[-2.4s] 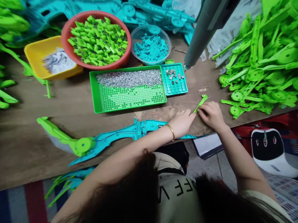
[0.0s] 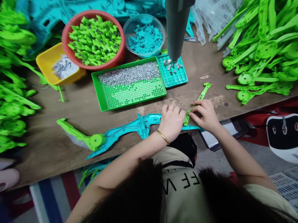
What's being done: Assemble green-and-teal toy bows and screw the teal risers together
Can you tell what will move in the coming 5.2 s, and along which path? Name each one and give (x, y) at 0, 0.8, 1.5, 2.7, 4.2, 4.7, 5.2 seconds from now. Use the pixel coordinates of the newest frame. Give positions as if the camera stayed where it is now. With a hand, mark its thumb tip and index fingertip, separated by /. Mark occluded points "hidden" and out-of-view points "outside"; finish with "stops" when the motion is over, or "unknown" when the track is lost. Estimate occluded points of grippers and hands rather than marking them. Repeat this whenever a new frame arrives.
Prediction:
green bow limb half: (198, 101) (197, 102) (196, 104) (193, 105) (191, 103) (191, 104) (195, 98)
translucent plastic blade insert: hidden hidden hidden hidden hidden (213, 63) (182, 109)
teal bow riser with green limb: (143, 125) (142, 125) (140, 124) (135, 125) (135, 122) (139, 126) (141, 127)
left hand: (181, 115)/(182, 116) (177, 120)/(179, 120) (170, 120)/(172, 119) (162, 118)/(167, 119) (164, 122)/(165, 118) (176, 122)/(179, 115) (182, 115)/(182, 114)
right hand: (189, 114)/(192, 113) (189, 115)/(189, 109) (181, 125)/(179, 120) (172, 123)/(171, 118) unknown

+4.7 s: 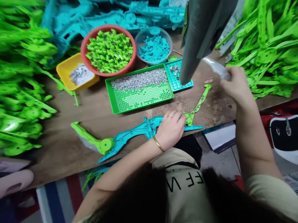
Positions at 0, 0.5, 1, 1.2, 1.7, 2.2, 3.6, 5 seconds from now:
green bow limb half: (198, 107) (201, 101) (202, 98) (198, 105) stops
translucent plastic blade insert: (217, 68) (189, 111) (192, 104) (225, 89) (205, 103) (202, 105) (225, 89) (225, 89)
left hand: (184, 123)/(186, 117) (188, 117)/(189, 116) (196, 128)/(189, 116) (197, 132)/(189, 116) stops
right hand: (221, 75)/(225, 74) (195, 114)/(193, 109) (195, 112)/(195, 105) (217, 101)/(214, 97) (201, 110)/(203, 109) (198, 111)/(202, 113) (200, 113)/(198, 112) (199, 111)/(199, 112)

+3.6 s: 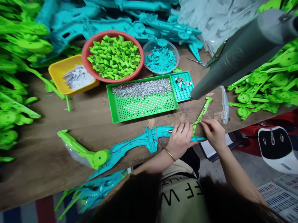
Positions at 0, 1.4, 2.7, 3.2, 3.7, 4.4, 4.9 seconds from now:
left hand: (197, 142)/(191, 126) (198, 142)/(192, 126) (196, 141)/(194, 127) (195, 140)/(193, 127) (202, 138)/(196, 122) (197, 129)/(198, 122) (196, 129)/(197, 122)
right hand: (202, 124)/(201, 123) (202, 122)/(202, 124) (198, 121)/(197, 118) (197, 121)/(196, 117) (201, 120)/(196, 119) (203, 119)/(198, 118) (201, 116)/(199, 116)

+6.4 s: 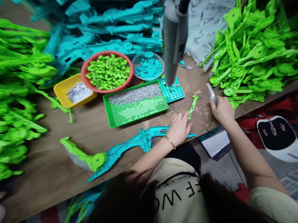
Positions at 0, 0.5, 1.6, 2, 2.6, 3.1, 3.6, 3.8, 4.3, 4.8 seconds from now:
left hand: (190, 124)/(190, 112) (176, 131)/(176, 129) (182, 125)/(183, 126) (184, 127)/(183, 127) (189, 130)/(185, 126) (192, 129)/(187, 119) stops
right hand: (211, 101)/(216, 96) (187, 125)/(185, 125) (185, 123)/(183, 123) (185, 122)/(183, 122) (191, 120)/(189, 118) (191, 119)/(189, 118) (189, 118)/(190, 119) (189, 118)/(189, 119) (188, 118)/(187, 116) (211, 103)/(218, 96)

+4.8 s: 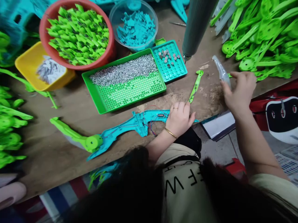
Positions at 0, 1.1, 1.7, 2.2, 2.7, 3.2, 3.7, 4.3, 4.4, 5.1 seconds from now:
green bow limb half: (194, 91) (190, 99) (191, 98) (191, 96) (191, 96) (193, 95) (193, 96) (192, 96) (193, 95) (195, 92)
translucent plastic blade insert: (223, 74) (216, 93) (201, 97) (199, 95) (197, 96) (198, 97) (197, 99) (195, 99) (196, 99) (201, 91)
green bow limb cover half: hidden hidden hidden hidden hidden hidden hidden (268, 26) (274, 27) (189, 107)
left hand: (194, 113)/(189, 104) (183, 120)/(178, 108) (190, 124)/(184, 109) (191, 124)/(184, 109) (190, 124)/(187, 108) (189, 123)/(189, 110) (188, 123)/(188, 110) (187, 123)/(187, 109) (193, 121)/(190, 108) (182, 116)/(180, 100)
right hand: (220, 82)/(229, 72) (214, 96)/(214, 85) (199, 98)/(201, 97) (195, 97)/(200, 96) (191, 97)/(198, 99) (200, 74)/(202, 72) (202, 76)/(205, 75) (263, 27)/(271, 19) (277, 26)/(271, 26) (183, 133)/(174, 111)

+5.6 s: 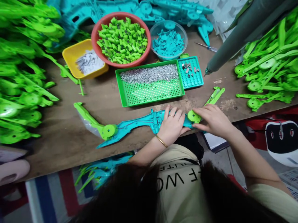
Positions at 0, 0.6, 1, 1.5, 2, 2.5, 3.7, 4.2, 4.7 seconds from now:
green bow limb half: (210, 98) (211, 98) (211, 98) (209, 100) (207, 104) (207, 103) (221, 104) stops
translucent plastic blade insert: hidden hidden hidden (215, 100) (209, 108) (210, 107) hidden hidden hidden
green bow limb cover half: (207, 105) (207, 104) (207, 104) (207, 104) (206, 105) (206, 104) (221, 102) stops
teal bow riser with green limb: (156, 121) (156, 120) (155, 120) (155, 120) (155, 120) (155, 116) (152, 114) (150, 116) (150, 117)
left hand: (189, 128)/(185, 114) (189, 127)/(185, 114) (190, 126)/(185, 114) (192, 128)/(190, 113) (196, 127)/(199, 119) (196, 127)/(198, 120) (222, 109)/(216, 112) (219, 108)/(214, 113) (219, 110)/(213, 115)
right hand: (194, 125)/(192, 111) (194, 125)/(192, 111) (194, 126)/(193, 106) (195, 125)/(192, 106) (214, 92)/(215, 84) (215, 90)/(216, 84) (233, 94)/(235, 84) (225, 95)/(216, 97) (224, 96)/(222, 99)

